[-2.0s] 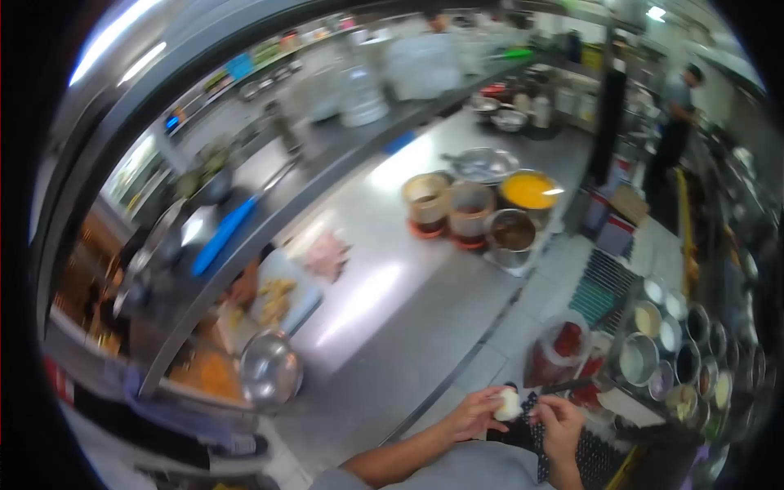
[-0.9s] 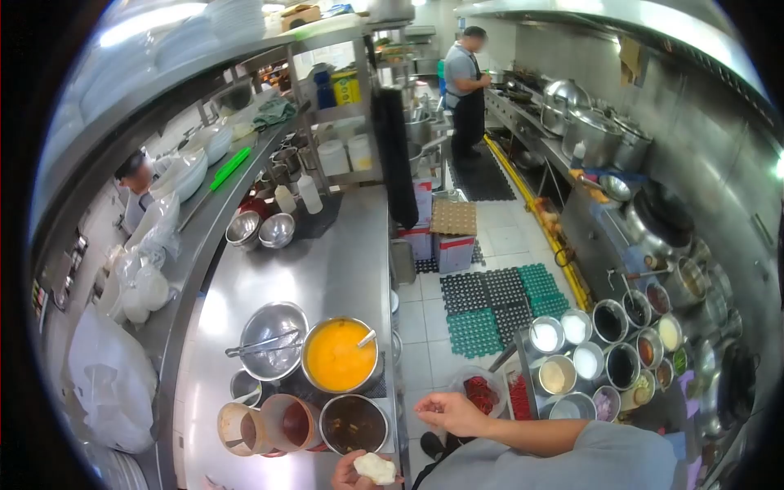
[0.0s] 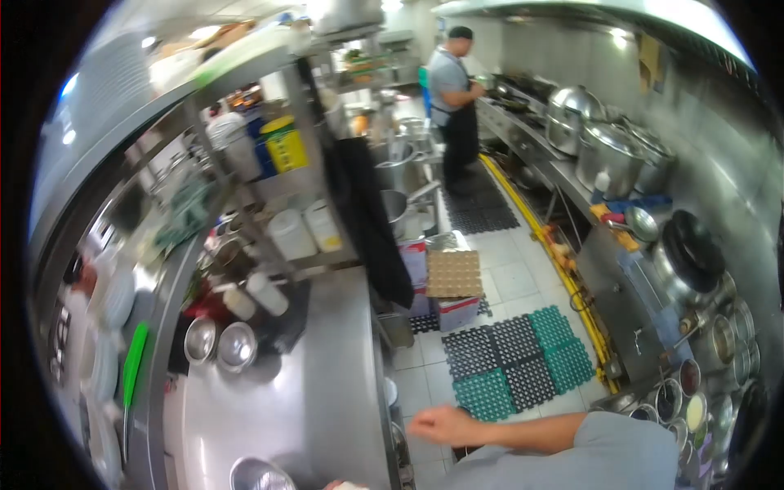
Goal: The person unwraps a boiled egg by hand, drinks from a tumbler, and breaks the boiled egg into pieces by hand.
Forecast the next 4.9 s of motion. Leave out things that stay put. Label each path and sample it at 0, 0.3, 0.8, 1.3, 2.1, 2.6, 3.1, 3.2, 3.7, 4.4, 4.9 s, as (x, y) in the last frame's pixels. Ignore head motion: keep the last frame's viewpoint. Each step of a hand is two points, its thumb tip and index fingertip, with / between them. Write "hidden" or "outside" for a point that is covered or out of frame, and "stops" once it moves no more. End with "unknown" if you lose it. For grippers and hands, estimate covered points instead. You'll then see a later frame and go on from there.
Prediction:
white boiled egg: (350, 486) (438, 361) (529, 265) (559, 221) (662, 254) (694, 285) (690, 298) (683, 298) (623, 296) (449, 243) (470, 251)
left hand: outside/(342, 488) (437, 361)/(427, 347) (529, 269)/(526, 263) (559, 217)/(560, 218) (657, 255)/(659, 256) (691, 286)/(694, 286) (686, 296)/(690, 306) (679, 295)/(682, 309) (624, 295)/(628, 306) (433, 322)/(425, 329) (388, 329)/(375, 340)
right hand: (410, 431)/(411, 429) (513, 331)/(512, 331) (535, 276)/(538, 258) (558, 229)/(567, 226) (670, 260)/(674, 259) (696, 293)/(697, 294) (690, 294)/(690, 306) (681, 290)/(682, 303) (624, 283)/(619, 302) (453, 239)/(443, 243) (470, 249)/(469, 250)

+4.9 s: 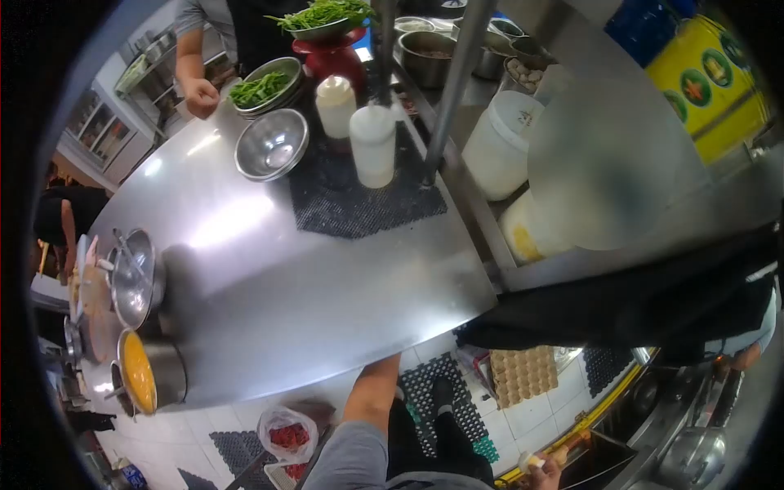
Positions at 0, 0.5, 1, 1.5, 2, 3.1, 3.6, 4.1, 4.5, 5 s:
white boiled egg: (532, 462) (503, 460) hidden hidden hidden hidden hidden hidden hidden hidden
cream tumbler: hidden hidden (430, 413) (440, 445) (361, 419) (319, 390) (336, 397) hidden hidden hidden
cream tumbler lid with handle: hidden hidden (432, 404) (454, 444) (361, 424) (306, 405) (328, 449) (417, 464) hidden hidden
left hand: (423, 326)/(405, 309) (416, 341)/(403, 326) (442, 421)/(426, 395) (451, 449)/(444, 426) (378, 441)/(363, 387) (330, 405)/(324, 353) (337, 428)/(359, 371) unknown
right hand: (533, 466)/(535, 456) (521, 457)/(506, 451) (476, 439)/(476, 436) (476, 477)/(487, 451) (388, 451)/(385, 423) (323, 431)/(353, 416) outside/(386, 482) outside outside/(435, 489) outside/(428, 482)

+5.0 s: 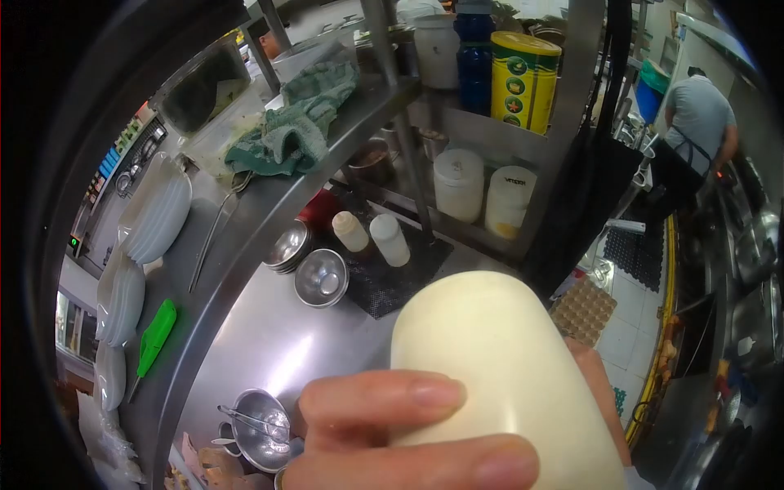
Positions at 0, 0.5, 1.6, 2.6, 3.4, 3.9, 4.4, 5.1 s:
cream tumbler: (502, 380) (500, 373) (510, 368) (495, 360) (475, 366) (486, 352) (485, 355) (421, 334)
right hand: (544, 366)/(547, 357) (542, 370)/(545, 361) (537, 366)/(539, 359) (536, 369)/(539, 362) (532, 365)/(532, 358) (533, 366)/(535, 359) (533, 368)/(535, 361) (517, 328)/(519, 324)

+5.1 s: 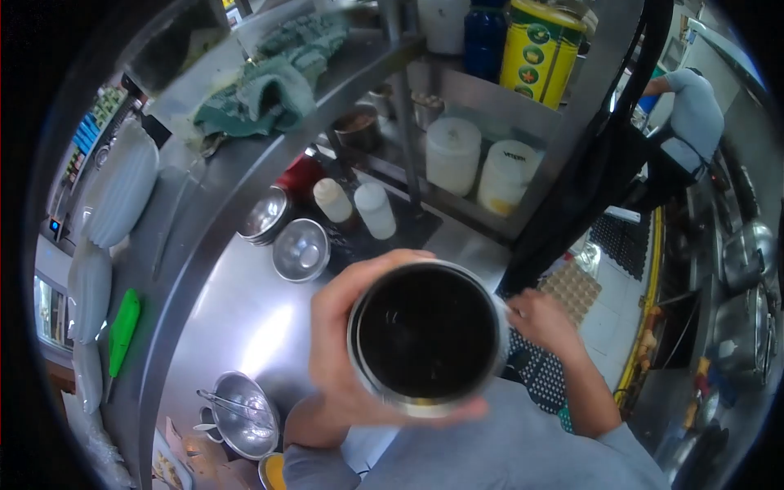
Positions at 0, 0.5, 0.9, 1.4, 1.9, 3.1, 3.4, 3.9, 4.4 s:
white boiled egg: hidden hidden (494, 294) (493, 320) (481, 332) (466, 331) (435, 325) (427, 331) (425, 337)
cream tumbler: (428, 337) (416, 301) (432, 278) stops
cream tumbler lid with handle: (501, 311) (465, 255) stops
left hand: (487, 406)/(385, 258) (439, 314)/(397, 283) (451, 289)/(412, 262) (481, 333)/(456, 299) (478, 341)/(472, 325) (460, 336)/(462, 321) (430, 328)/(431, 314) (421, 332)/(424, 320) (418, 339)/(422, 327)
right hand: (513, 315)/(515, 310) (466, 254)/(473, 250) (486, 269)/(485, 274) (503, 295)/(489, 294) (486, 340)/(485, 322) (487, 324)/(481, 318) (490, 313)/(487, 300) (419, 404)/(392, 372) unknown

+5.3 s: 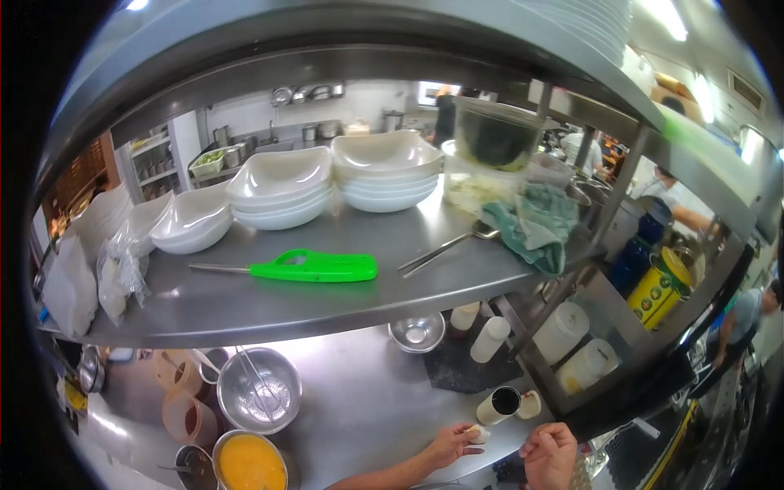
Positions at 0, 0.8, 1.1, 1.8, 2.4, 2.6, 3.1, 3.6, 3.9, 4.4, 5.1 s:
white boiled egg: (478, 434) (475, 432) (478, 437) (477, 439) (477, 442) (478, 442) (484, 443) (492, 456) (500, 459) (504, 456) (525, 453)
left hand: (474, 431)/(480, 427) (471, 431)/(478, 427) (475, 434)/(480, 431) (476, 436)/(480, 434) (475, 440)/(480, 436) (476, 440)/(480, 436) (477, 444)/(481, 438) (488, 462)/(486, 448) (498, 470)/(497, 451) (474, 441)/(463, 445) (466, 437)/(466, 435)
right hand: (542, 435)/(536, 432) (543, 432)/(545, 431) (525, 443)/(525, 440) (506, 448)/(509, 445) (497, 453)/(498, 449) (501, 452)/(499, 446) (500, 450)/(501, 445) (496, 459)/(497, 450) (502, 461)/(500, 452) (508, 458)/(505, 451) (525, 455)/(528, 446)

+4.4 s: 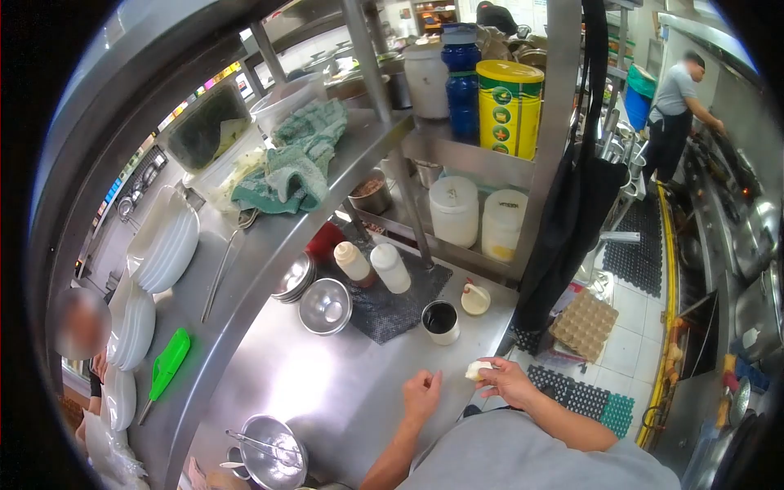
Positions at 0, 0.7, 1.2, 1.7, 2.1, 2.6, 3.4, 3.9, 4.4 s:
white boiled egg: (478, 370) (495, 354) (525, 287) (566, 212) (523, 201) (522, 215) (520, 217) (523, 216) hidden
cream tumbler: (441, 322) (441, 322) (441, 322) (441, 322) (441, 322) (441, 322) (436, 320) (456, 287) (614, 234)
left hand: (439, 374)/(432, 384) (429, 375)/(428, 373) (423, 383)/(420, 382) (449, 380)/(424, 380) (459, 374)/(430, 378) (456, 371)/(429, 371) (460, 307)/(425, 317) (493, 269)/(436, 276) (609, 228)/(596, 184)
right hand: (481, 370)/(476, 363) (496, 358)/(494, 345) (532, 301)/(517, 276) (579, 215)/(560, 212) (540, 201)/(522, 202) (542, 211)/(531, 214) stops

